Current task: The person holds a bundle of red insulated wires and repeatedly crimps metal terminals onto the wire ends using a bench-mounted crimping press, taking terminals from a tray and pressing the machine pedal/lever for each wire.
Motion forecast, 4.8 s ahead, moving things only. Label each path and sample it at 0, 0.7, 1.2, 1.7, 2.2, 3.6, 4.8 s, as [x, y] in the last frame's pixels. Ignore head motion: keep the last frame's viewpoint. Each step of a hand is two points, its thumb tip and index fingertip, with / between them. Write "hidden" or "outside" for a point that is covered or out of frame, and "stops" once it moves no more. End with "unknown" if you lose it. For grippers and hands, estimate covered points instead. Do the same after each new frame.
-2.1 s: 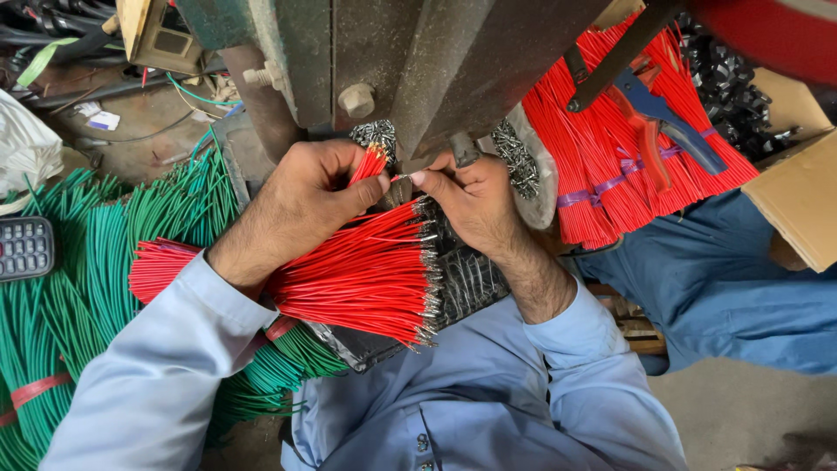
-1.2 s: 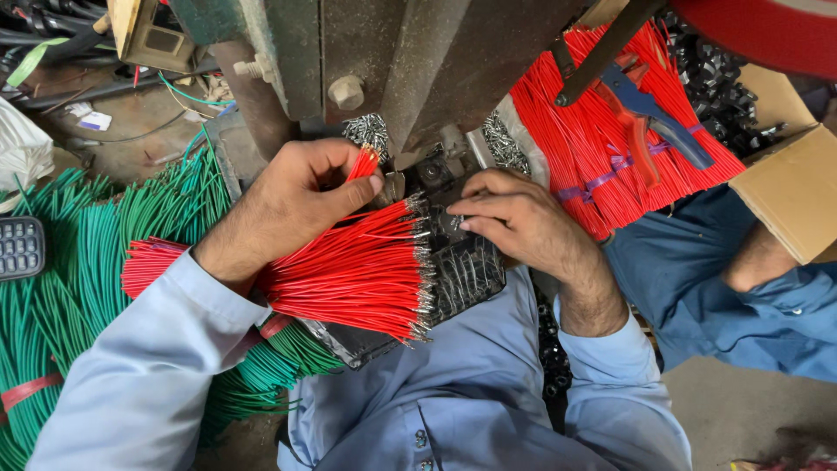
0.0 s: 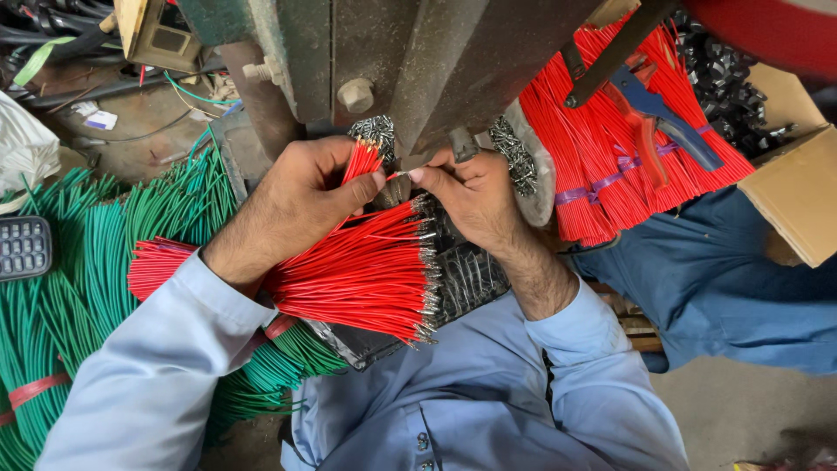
small metal terminal: [404, 173] [414, 192] hidden hidden hidden hidden hidden
small metal terminal: hidden hidden [454, 218] [417, 170] [406, 171] hidden hidden
left hand: [380, 180]/[379, 182] [389, 204]/[381, 191] [384, 197]/[380, 190] [380, 185]/[381, 190] [379, 186]/[378, 188] [386, 201]/[380, 192] [379, 181]/[377, 185]
right hand: [416, 174]/[420, 175] [444, 197]/[435, 185] [469, 216]/[469, 206] [440, 175]/[433, 168] [420, 176]/[417, 169] [457, 212]/[452, 199] [415, 173]/[416, 174]

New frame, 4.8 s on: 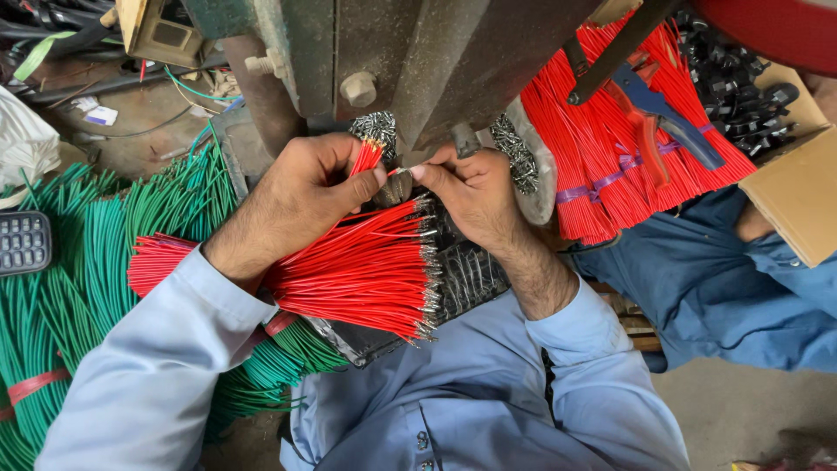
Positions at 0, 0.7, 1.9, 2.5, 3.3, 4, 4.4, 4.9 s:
small metal terminal: hidden hidden hidden [465, 205] [401, 169] hidden hidden hidden
left hand: [381, 179]/[378, 182] [381, 186]/[376, 186] [380, 186]/[373, 189] [382, 188]/[373, 187] [378, 177]/[375, 183] [388, 199]/[382, 191] [382, 185]/[378, 184] [379, 175]/[375, 185]
right hand: [417, 171]/[418, 172] [429, 185]/[421, 178] [475, 209]/[472, 202] [480, 209]/[474, 196] [416, 171]/[418, 175] [446, 201]/[442, 191] [455, 184]/[451, 179] [418, 168]/[420, 171]

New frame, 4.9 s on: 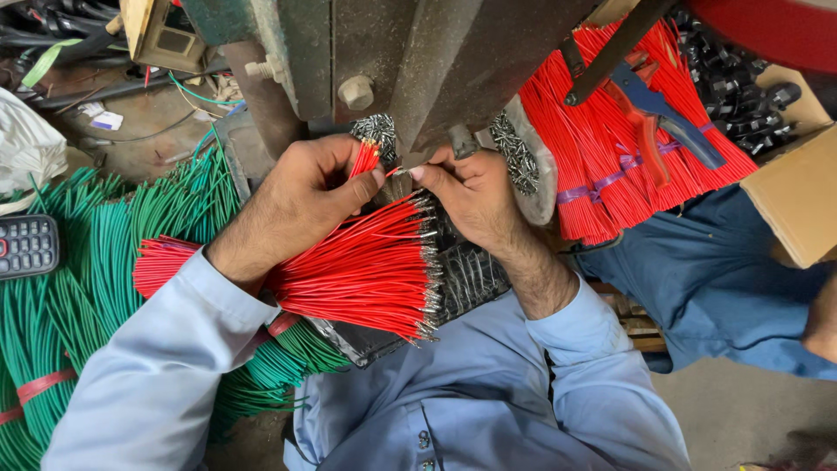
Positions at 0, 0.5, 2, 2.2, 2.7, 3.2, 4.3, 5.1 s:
left hand: [380, 178]/[377, 187] [376, 180]/[374, 185] [377, 181]/[372, 188] [379, 179]/[373, 186] [386, 196]/[382, 194] [382, 186]/[376, 186] [380, 179]/[375, 183] [382, 186]/[378, 188]
right hand: [419, 170]/[421, 173] [416, 175]/[416, 174] [416, 173]/[421, 176] [416, 174]/[419, 172] [485, 213]/[473, 197] [483, 212]/[477, 198] [418, 174]/[420, 178] [470, 195]/[468, 187]

